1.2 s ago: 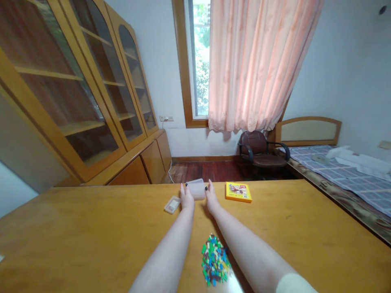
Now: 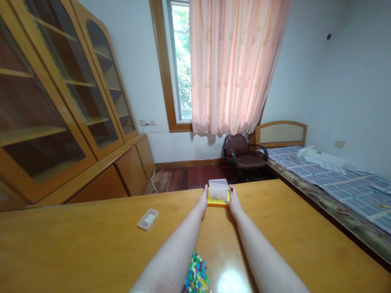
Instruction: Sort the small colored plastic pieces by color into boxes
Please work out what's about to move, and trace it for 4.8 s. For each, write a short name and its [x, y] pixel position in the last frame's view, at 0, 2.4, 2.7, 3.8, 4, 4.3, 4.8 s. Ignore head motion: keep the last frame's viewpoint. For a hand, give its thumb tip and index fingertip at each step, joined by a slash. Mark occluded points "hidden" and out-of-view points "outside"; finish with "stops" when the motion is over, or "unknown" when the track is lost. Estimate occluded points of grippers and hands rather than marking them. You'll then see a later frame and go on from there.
yellow plastic case: [218, 200] [185, 224] stops
small clear box with white label: [148, 219] hidden [145, 211] [183, 205] stops
clear plastic box: [218, 185] [183, 207] stops
clear plastic box: [218, 190] [184, 214] stops
clear plastic box: [218, 195] [184, 222] stops
left hand: [207, 186]/[213, 185] [161, 219]/[159, 207] [150, 214]/[147, 204] [182, 224]/[175, 209] [181, 224]/[175, 208] [179, 223]/[175, 208] [178, 221]/[171, 206]

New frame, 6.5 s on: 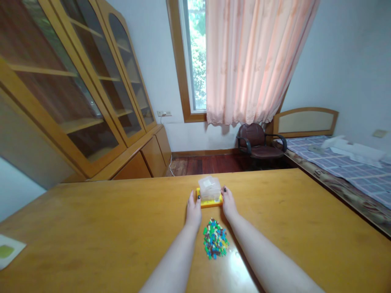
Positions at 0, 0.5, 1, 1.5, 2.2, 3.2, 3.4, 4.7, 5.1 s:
small clear box with white label: [207, 183] [209, 181] [210, 182] [210, 182] [210, 182] [210, 182] [210, 182] [217, 181] [215, 181]
left hand: [198, 198]/[193, 190] [211, 194]/[211, 182] [206, 199]/[201, 185] [191, 234]/[186, 218] [200, 222]/[188, 207] [180, 192]/[182, 187] [192, 192]/[187, 188] [209, 195]/[201, 183] [212, 198]/[207, 182]
right hand: [224, 191]/[223, 184] [222, 193]/[224, 184] [225, 189]/[224, 186] [235, 219]/[236, 207] [225, 218]/[233, 202] [238, 185]/[234, 185] [232, 186]/[227, 185] unknown

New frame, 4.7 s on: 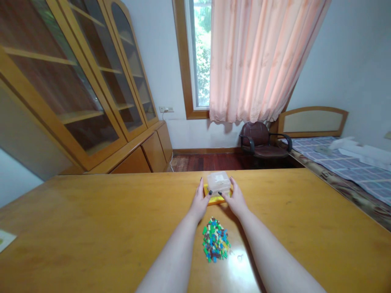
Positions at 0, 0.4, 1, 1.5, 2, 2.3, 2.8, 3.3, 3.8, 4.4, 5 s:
yellow plastic case: [216, 195] [217, 197] [214, 196] [214, 196] [214, 196] [214, 196] [214, 196] [214, 196] [214, 196] [217, 196] [228, 190]
small clear box with white label: [219, 177] [217, 178] [204, 182] [179, 189] [170, 188] [164, 191] stops
clear plastic box: [219, 181] [217, 181] [218, 180] [218, 180] [218, 180] [218, 180] [213, 179] [192, 180] [185, 190] stops
clear plastic box: [219, 186] [218, 188] [217, 185] [217, 185] [217, 185] [217, 185] [217, 185] [217, 185] [217, 185] [217, 184] [229, 181]
clear plastic box: [219, 191] [218, 193] [217, 191] [217, 191] [217, 191] [217, 191] [217, 191] [217, 191] [217, 191] [218, 191] [229, 187]
left hand: [210, 193]/[202, 179] [214, 195]/[208, 179] [199, 186]/[199, 183] [174, 190]/[175, 186] [188, 193]/[179, 185] [190, 189]/[180, 180] [204, 187]/[204, 178] [184, 182]/[185, 179] [176, 188]/[175, 184] [207, 193]/[203, 188] [220, 205]/[223, 194]

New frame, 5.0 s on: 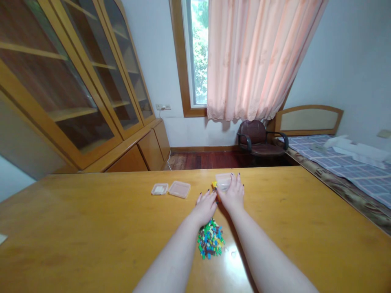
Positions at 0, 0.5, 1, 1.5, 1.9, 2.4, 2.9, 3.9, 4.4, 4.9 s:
yellow plastic case: [224, 188] [228, 189] [231, 188] [244, 188] [248, 189] [248, 189] [248, 190] [240, 184] [239, 183] [242, 191]
clear plastic box: [224, 179] [220, 179] [198, 179] [196, 182] [201, 190] [200, 187] stops
clear plastic box: [224, 186] [221, 186] [207, 195] [215, 190] [220, 187] stops
left hand: [215, 203]/[218, 192] [192, 193]/[189, 183] [198, 188]/[193, 176] [195, 189]/[191, 178] [200, 198]/[199, 185] [196, 195]/[200, 186] [200, 196]/[200, 186] [197, 192]/[186, 184] [198, 189]/[194, 181] [228, 216]/[230, 200]
right hand: [219, 187]/[233, 175] [217, 189]/[228, 175] [205, 204]/[212, 180] [211, 197]/[219, 183] [215, 192]/[222, 181] [217, 192]/[222, 182] [224, 187]/[230, 181] [226, 184]/[235, 179] [239, 188]/[243, 172] [241, 203]/[241, 187]

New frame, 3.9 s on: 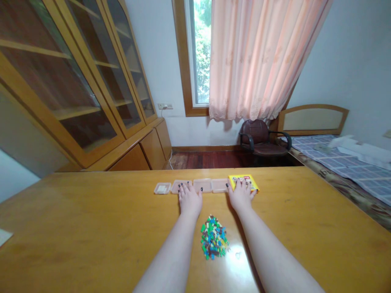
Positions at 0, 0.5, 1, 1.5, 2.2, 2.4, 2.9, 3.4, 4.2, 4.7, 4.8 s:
yellow plastic case: [243, 183] [242, 183] [245, 191] [243, 203] [248, 201] [249, 199] [249, 202] [249, 184] stops
left hand: [199, 191]/[188, 183] [201, 188]/[197, 180] [232, 216]/[233, 199] [236, 220]/[234, 200] [233, 215]/[237, 208] [233, 216]/[237, 207] [232, 216]/[237, 208] [205, 191]/[209, 185] stops
right hand: [229, 184]/[238, 178] [243, 188]/[246, 172] [245, 203]/[245, 187] [241, 214]/[242, 196] [253, 183]/[252, 180] [256, 176]/[256, 177] [248, 200]/[248, 190] [250, 200]/[242, 194] [251, 205]/[250, 196] [220, 193]/[219, 178] [219, 193]/[218, 180]

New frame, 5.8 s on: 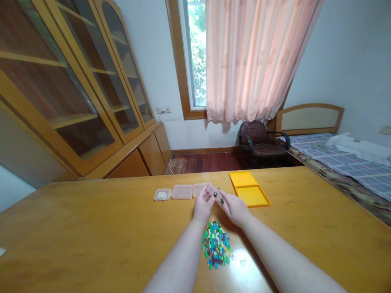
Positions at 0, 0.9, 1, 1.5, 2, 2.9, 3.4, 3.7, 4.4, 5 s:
clear plastic box: [215, 194] [216, 195] [216, 195] [216, 195] [216, 194] [219, 197] [222, 195] [224, 192] [227, 197] [216, 182]
left hand: [216, 194]/[209, 183] [217, 194]/[210, 185] [218, 195]/[210, 185] [218, 197]/[210, 185] [218, 196]/[211, 186] [218, 197]/[210, 185] [210, 193]/[211, 185] [209, 191]/[214, 191] [218, 197]/[221, 191] [208, 189]/[207, 183]
right hand: [223, 202]/[217, 191] [220, 201]/[217, 194] [220, 199]/[216, 196] [221, 199]/[216, 196] [222, 199]/[217, 197] [226, 193]/[221, 195] [237, 182]/[233, 185] [237, 183]/[234, 185] [238, 179]/[235, 184] [221, 198]/[218, 194]

